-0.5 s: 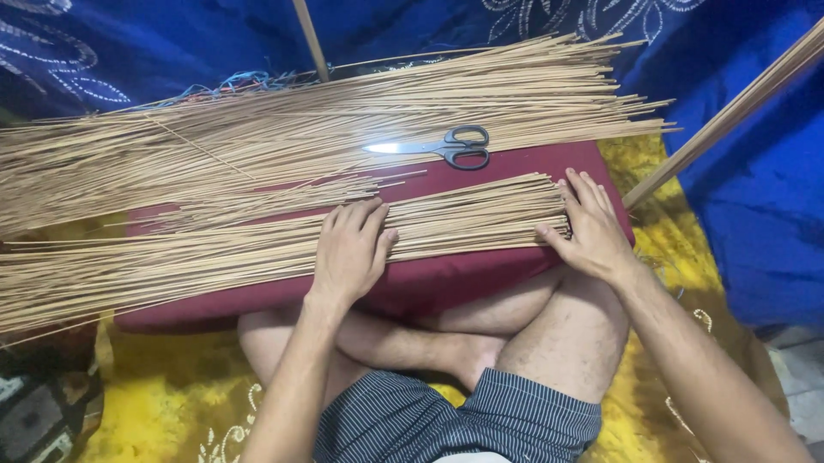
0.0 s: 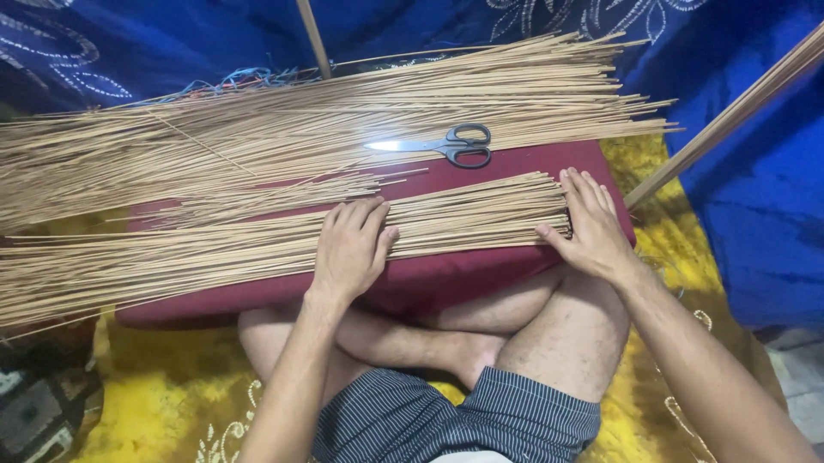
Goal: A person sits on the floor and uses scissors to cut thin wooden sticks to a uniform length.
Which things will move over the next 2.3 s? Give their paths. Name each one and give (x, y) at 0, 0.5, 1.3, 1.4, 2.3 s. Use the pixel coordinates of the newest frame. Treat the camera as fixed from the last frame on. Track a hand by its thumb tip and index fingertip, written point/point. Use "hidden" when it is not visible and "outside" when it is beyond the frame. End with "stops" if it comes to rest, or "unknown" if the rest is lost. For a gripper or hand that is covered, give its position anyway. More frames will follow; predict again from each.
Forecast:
left hand: (398, 228)/(389, 203) (397, 229)/(389, 204) (230, 225)/(230, 211) (243, 224)/(240, 210) (245, 225)/(249, 215)
right hand: (536, 230)/(564, 173) (534, 234)/(566, 171) (311, 204)/(311, 195) (291, 198)/(296, 191) (333, 195)/(341, 192)

